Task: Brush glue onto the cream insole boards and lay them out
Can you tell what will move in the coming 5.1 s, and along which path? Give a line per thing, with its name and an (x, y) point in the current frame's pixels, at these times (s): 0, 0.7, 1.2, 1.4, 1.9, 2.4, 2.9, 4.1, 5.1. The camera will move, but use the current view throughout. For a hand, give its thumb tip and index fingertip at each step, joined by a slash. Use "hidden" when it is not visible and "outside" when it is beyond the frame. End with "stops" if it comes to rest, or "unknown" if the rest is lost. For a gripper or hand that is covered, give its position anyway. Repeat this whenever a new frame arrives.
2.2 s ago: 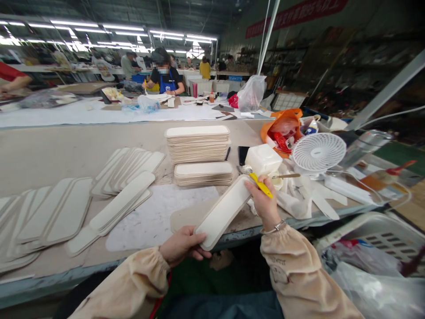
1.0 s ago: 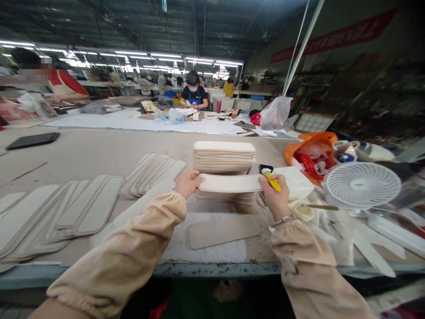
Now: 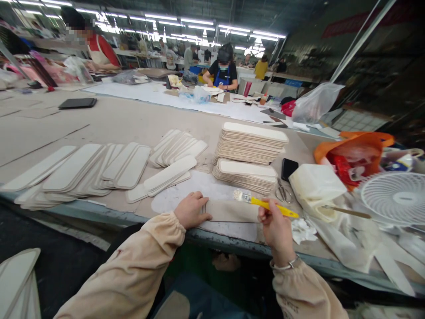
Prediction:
yellow-handled glue brush: (265, 205) (234, 206) (249, 209) (267, 211) (246, 212) (279, 215) (240, 211) (247, 221) (252, 213)
left hand: (210, 216)/(209, 202) (204, 212)/(208, 215) (205, 212)/(203, 218) (205, 212)/(205, 217) stops
right hand: (271, 202)/(263, 202) (234, 205)/(233, 207) (249, 208)/(245, 207) (269, 210)/(263, 210) (248, 212)/(243, 213) (279, 212)/(273, 212) (241, 209)/(237, 210) (244, 221)/(240, 223) (249, 212)/(246, 212)

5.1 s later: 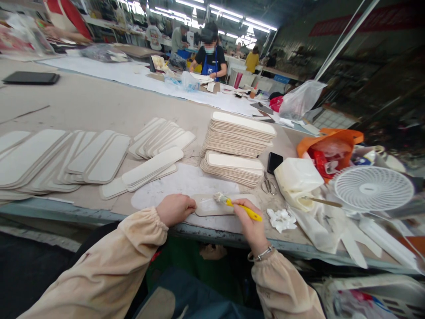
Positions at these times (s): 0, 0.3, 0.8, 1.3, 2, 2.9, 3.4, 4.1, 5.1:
yellow-handled glue brush: (239, 206) (229, 207) (250, 204) (233, 206) stops
right hand: (237, 205)/(233, 205) (228, 206)/(225, 205) (248, 201)/(244, 201) (232, 204)/(229, 205) (231, 204)/(229, 206) stops

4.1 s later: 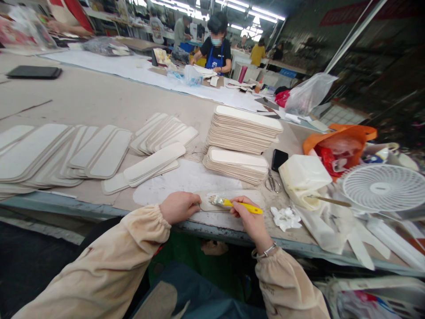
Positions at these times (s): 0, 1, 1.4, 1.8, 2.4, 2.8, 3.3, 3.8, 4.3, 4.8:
yellow-handled glue brush: (236, 205) (234, 205) (233, 205) (231, 205) (231, 206) (231, 205) (231, 206) (230, 205) (235, 205) (261, 204)
right hand: (234, 203)/(232, 205) (231, 203)/(230, 205) (230, 206)/(229, 205) (228, 205)/(227, 204) (229, 206)/(227, 204) (229, 206)/(227, 204) (229, 207)/(227, 204) (229, 207)/(227, 204) (232, 206)/(230, 204) (258, 200)/(255, 201)

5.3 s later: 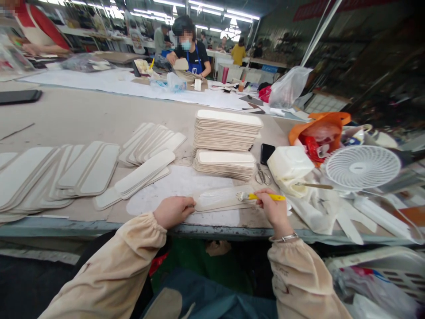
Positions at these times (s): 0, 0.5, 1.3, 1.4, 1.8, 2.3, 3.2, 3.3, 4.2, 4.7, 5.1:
yellow-handled glue brush: (261, 197) (254, 202) (272, 198) (270, 198) (267, 198) (263, 198) (290, 198) (279, 197) (248, 201) (261, 196) (236, 204)
right hand: (259, 193)/(256, 195) (252, 202)/(249, 203) (268, 196)/(265, 197) (268, 196)/(265, 197) (265, 197)/(263, 197) (261, 198)/(259, 197) (282, 193)/(279, 192) (275, 194)/(271, 195) (245, 201)/(241, 201) (258, 195)/(255, 196) (235, 203)/(231, 205)

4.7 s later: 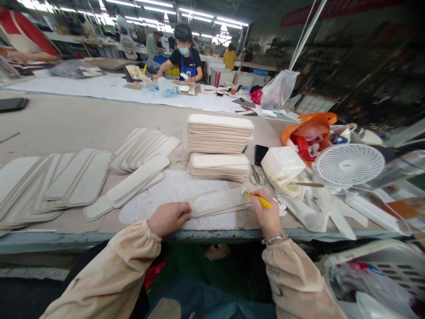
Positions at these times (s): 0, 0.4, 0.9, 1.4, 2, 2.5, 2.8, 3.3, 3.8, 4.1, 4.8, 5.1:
yellow-handled glue brush: (256, 198) (232, 207) (248, 204) (255, 203) (260, 201) (247, 204) (250, 202) (242, 204) (246, 200) (244, 201) (242, 201) (247, 200)
right hand: (253, 196)/(250, 198) (230, 206)/(226, 208) (246, 202)/(244, 206) (251, 199)/(249, 202) (256, 198)/(253, 201) (243, 202)/(241, 205) (248, 200)/(245, 202) (238, 205)/(237, 205) (243, 201)/(242, 200) (240, 201)/(239, 202) (237, 202)/(237, 203) (243, 198)/(241, 201)

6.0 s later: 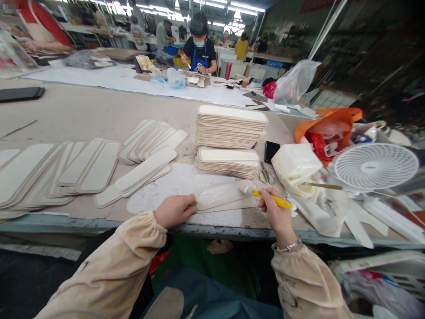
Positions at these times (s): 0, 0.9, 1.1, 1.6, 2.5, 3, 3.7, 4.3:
yellow-handled glue brush: (266, 197) (259, 197) (259, 198) (252, 201) (248, 199) (246, 201) (243, 201) (274, 196)
right hand: (263, 190)/(260, 196) (254, 192)/(252, 199) (254, 192)/(252, 199) (246, 198)/(246, 201) (242, 200)/(243, 199) (240, 203)/(240, 200) (235, 203)/(235, 201) (281, 187)/(263, 190)

